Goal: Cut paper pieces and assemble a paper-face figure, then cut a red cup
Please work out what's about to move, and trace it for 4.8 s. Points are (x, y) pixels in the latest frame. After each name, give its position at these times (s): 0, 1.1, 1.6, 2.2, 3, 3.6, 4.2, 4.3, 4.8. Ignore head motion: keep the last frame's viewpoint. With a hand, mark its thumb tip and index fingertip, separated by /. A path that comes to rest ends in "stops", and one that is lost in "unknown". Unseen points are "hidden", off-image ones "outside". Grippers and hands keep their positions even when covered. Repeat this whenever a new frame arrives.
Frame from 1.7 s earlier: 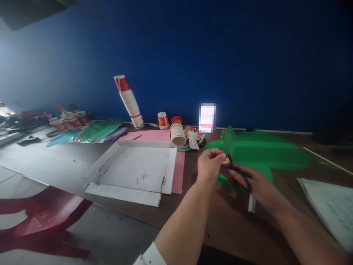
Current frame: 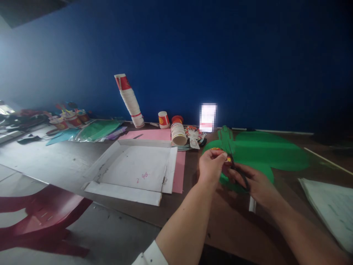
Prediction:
red and yellow round paper cup cutout: (226, 158) (226, 158) (226, 158) (226, 158) (220, 153) (220, 153) (220, 153) (220, 153) (224, 158)

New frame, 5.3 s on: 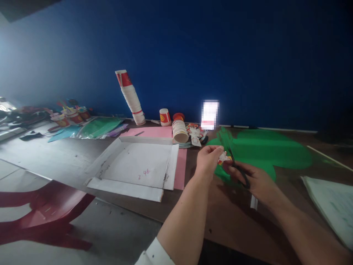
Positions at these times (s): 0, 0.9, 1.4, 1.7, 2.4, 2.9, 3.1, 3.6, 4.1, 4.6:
red and yellow round paper cup cutout: (224, 157) (224, 157) (224, 158) (224, 158) (219, 151) (219, 150) (224, 156) stops
translucent green film piece: (224, 140) (223, 140) (222, 141) (222, 141) (226, 140) (226, 141) (233, 140) (236, 143) (235, 147) (233, 148)
left hand: (223, 146)/(221, 149) (224, 148)/(223, 151) (223, 149)/(223, 151) (223, 148)/(223, 151) (233, 154)/(229, 158) (231, 154)/(227, 157) (227, 152)/(224, 154) (220, 149)/(221, 147) stops
right hand: (228, 168)/(223, 162) (229, 168)/(223, 162) (228, 168)/(222, 162) (229, 168)/(222, 162) (230, 167)/(224, 161) (230, 167)/(223, 162) (230, 168)/(223, 162) (228, 171)/(221, 166) (228, 171)/(226, 169) (229, 171)/(224, 165)

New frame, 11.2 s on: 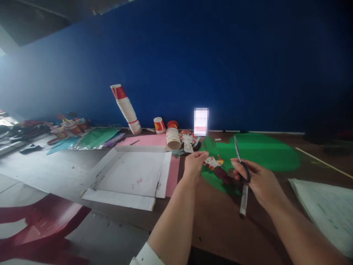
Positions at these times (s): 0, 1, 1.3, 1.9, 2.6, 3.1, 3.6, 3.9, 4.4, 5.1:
black-handled scissors: (240, 161) (232, 167) (231, 166) (229, 166) (237, 163) (239, 162) (240, 162) (240, 162) (240, 162) (240, 166)
translucent green film piece: (211, 152) (193, 143) (195, 143) (198, 146) (221, 154) (221, 154) (218, 153) (220, 152) (219, 152) (217, 152)
left hand: (208, 153)/(208, 153) (195, 149)/(194, 146) (196, 150)/(195, 147) (199, 151)/(198, 149) (222, 169)/(223, 168) (219, 166)/(219, 164) (213, 160)/(214, 158) (215, 160)/(216, 159) (214, 159)/(214, 158) (211, 158)/(212, 157)
right hand: (232, 161)/(231, 161) (225, 166)/(223, 166) (224, 166)/(223, 167) (223, 167)/(221, 167) (227, 166)/(229, 161) (228, 164)/(229, 160) (228, 164)/(230, 158) (227, 164)/(229, 158) (228, 164)/(230, 158) (230, 164)/(241, 166)

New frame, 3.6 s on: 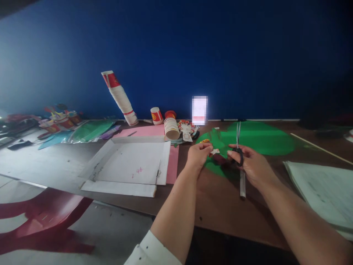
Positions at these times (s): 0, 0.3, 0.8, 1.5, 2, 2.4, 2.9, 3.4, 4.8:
right hand: (227, 150)/(228, 145) (226, 150)/(228, 145) (227, 150)/(229, 145) (228, 150)/(239, 152) (227, 151)/(238, 150) (228, 152)/(238, 149) (236, 152)/(241, 146) (239, 154)/(241, 152) (234, 147)/(233, 141)

